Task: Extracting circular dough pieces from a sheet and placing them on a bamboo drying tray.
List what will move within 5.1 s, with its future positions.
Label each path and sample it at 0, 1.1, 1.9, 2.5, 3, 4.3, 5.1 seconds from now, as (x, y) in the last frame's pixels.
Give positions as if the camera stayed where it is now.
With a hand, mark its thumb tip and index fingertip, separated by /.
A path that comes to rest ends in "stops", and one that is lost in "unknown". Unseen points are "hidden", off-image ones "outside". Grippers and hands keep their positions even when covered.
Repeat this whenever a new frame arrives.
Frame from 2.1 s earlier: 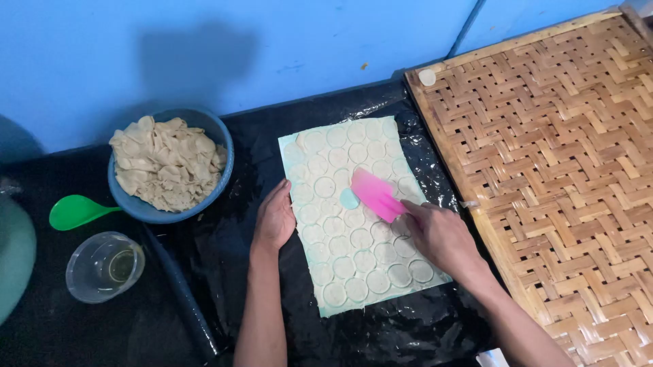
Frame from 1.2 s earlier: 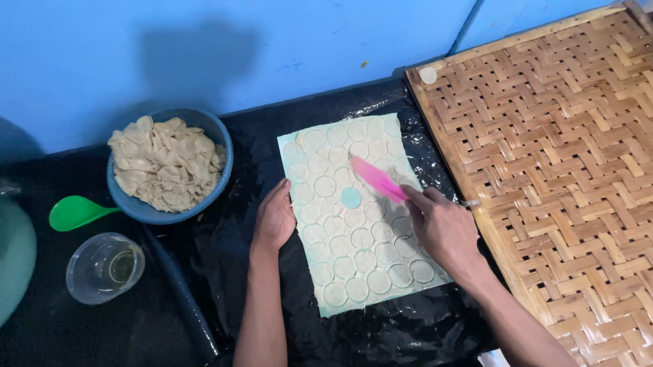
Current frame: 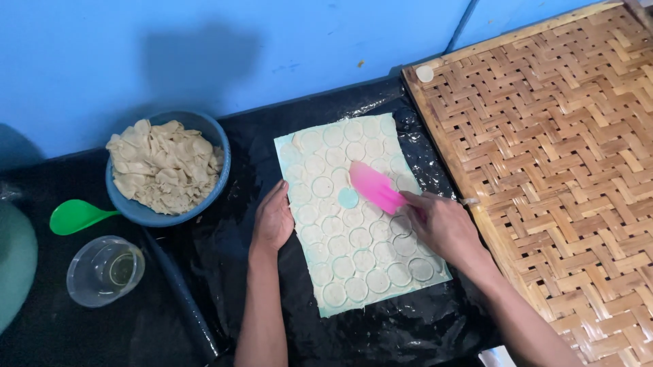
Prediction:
pink plastic spatula: (380, 191) (375, 190) (371, 187) (375, 186) (370, 197) (387, 193) (406, 193)
round dough piece: (341, 176) (341, 176) (341, 178) (345, 167) (343, 172) (362, 169) (383, 167)
left hand: (283, 184)/(291, 177) (283, 184)/(296, 173) (282, 185)/(291, 177) (281, 185)/(291, 175) (281, 185)/(290, 166) (307, 186)/(304, 181) (349, 204)/(355, 194)
right hand: (406, 211)/(403, 194) (403, 210)/(401, 194) (397, 196)/(394, 190) (399, 204)/(393, 203) (394, 219)/(384, 222) (409, 217)/(403, 215) (429, 219)/(422, 217)

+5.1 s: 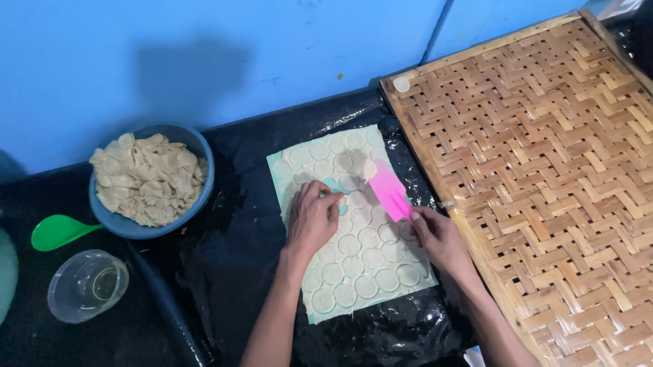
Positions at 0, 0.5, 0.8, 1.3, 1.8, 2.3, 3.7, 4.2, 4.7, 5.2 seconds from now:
pink plastic spatula: (391, 193) (402, 166) (433, 98) (432, 97) (435, 91) (411, 162) (336, 192) (335, 193) (337, 197) (431, 111)
round dough piece: (367, 169) (381, 143) (415, 79) (412, 81) (405, 79) stops
round dough piece: (307, 192) (307, 192) (307, 192) (307, 192) (307, 192) (307, 192) (307, 192) (307, 192) (307, 195) (408, 92)
left hand: (336, 205)/(341, 195) (341, 211)/(339, 206) (346, 211)/(343, 210) (342, 206)/(343, 202) (310, 197)/(309, 196) (266, 176)/(264, 177) (263, 184)/(286, 177) stops
right hand: (413, 217)/(407, 216) (424, 188)/(420, 187) (447, 116)/(452, 115) (444, 109)/(449, 110) (439, 113)/(451, 97) (434, 196)/(433, 171) (362, 210)/(358, 193) (362, 206)/(357, 189) (367, 208)/(361, 199) (448, 133)/(448, 125)

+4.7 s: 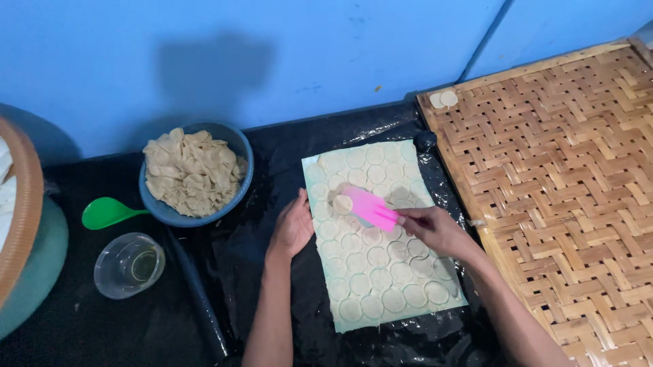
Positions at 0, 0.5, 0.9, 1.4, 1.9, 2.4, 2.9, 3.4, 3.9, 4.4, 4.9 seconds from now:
pink plastic spatula: (371, 209) (473, 133) (479, 113) (481, 116) (498, 107) (366, 214) (358, 214) (359, 216) (361, 219) (356, 219) (347, 222)
round dough piece: (342, 204) (453, 113) (461, 95) stops
right hand: (401, 224)/(394, 213) (489, 157)/(490, 149) (491, 134)/(493, 128) (490, 136)/(496, 128) (488, 135)/(511, 118) (395, 240)/(388, 219) (386, 239)/(381, 219) (385, 243)/(382, 222) (385, 244)/(383, 224) (380, 241)/(376, 222) (378, 239)/(372, 228)

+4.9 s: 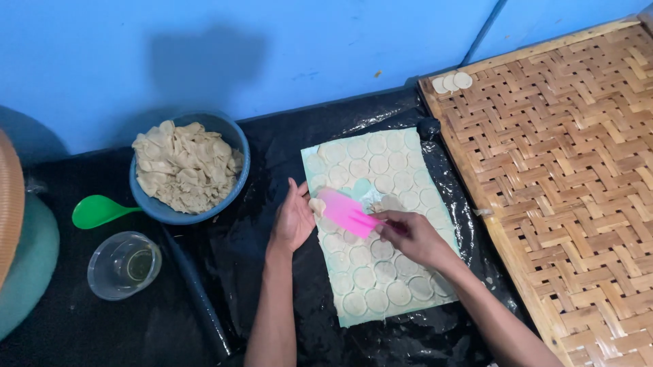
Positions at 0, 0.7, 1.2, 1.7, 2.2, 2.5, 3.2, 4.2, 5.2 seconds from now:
pink plastic spatula: (348, 214) (489, 99) (489, 98) (504, 89) (374, 188) (368, 220) (367, 224) (367, 233) (358, 224)
round dough piece: (317, 206) (471, 78) stops
right hand: (379, 230)/(373, 219) (503, 123)/(506, 117) (500, 117)/(504, 112) (497, 114)/(516, 96) (405, 207)/(401, 190) (394, 241)/(391, 223) (395, 245)/(391, 229) (398, 253)/(389, 233) (384, 240)/(379, 224)

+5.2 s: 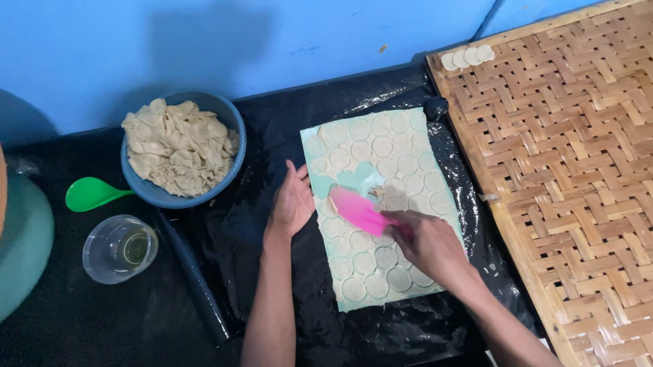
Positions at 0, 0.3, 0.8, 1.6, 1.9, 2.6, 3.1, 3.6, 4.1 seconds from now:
pink plastic spatula: (361, 213) (359, 219) (462, 146) (514, 74) (525, 70) (566, 98) (532, 181) (429, 168) (417, 159)
green board with cut dough sheet: (385, 208) (385, 208) (385, 208) (385, 208) (385, 208) (411, 203) (439, 174) (439, 173) (440, 179)
round dough piece: (330, 207) (325, 211) (435, 123) (495, 52) (502, 50) (501, 56) stops
left hand: (287, 161)/(323, 157) (286, 161)/(323, 156) (311, 187)/(321, 162) (305, 188)/(314, 165) (307, 190)/(312, 168) (325, 178)/(336, 164) (363, 142)/(376, 131) (359, 137)/(385, 137) (359, 139)/(386, 141)
right hand: (388, 230)/(383, 214) (391, 234)/(383, 223) (483, 175)/(479, 166) (525, 94)/(529, 88) (534, 91)/(539, 75) (580, 134)/(586, 109) (546, 226)/(554, 202) (447, 209)/(450, 186) (441, 196)/(437, 169)

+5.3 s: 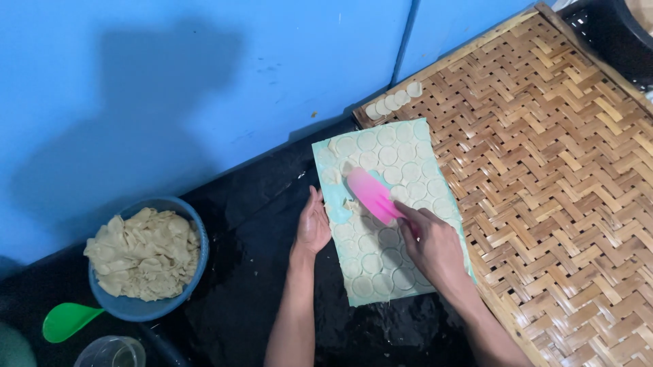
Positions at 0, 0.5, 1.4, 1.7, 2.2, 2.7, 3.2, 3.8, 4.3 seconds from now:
pink plastic spatula: (374, 198) (360, 190) (438, 134) (444, 101) (449, 98) (462, 93) (401, 195) (396, 202) (393, 201)
green board with cut dough sheet: (391, 211) (391, 211) (399, 237) stops
round dough piece: (333, 176) (337, 177) (419, 114) (426, 83) (430, 84) stops
left hand: (309, 187)/(338, 180) (312, 188)/(340, 181) (331, 199)/(345, 188) stops
right hand: (400, 222)/(395, 202) (382, 213)/(381, 196) (456, 160)/(455, 146) (463, 120)/(462, 110) (461, 117)/(465, 107) (474, 121)/(479, 101) (425, 224)/(425, 205) (419, 230)/(417, 212) (417, 229)/(415, 210)

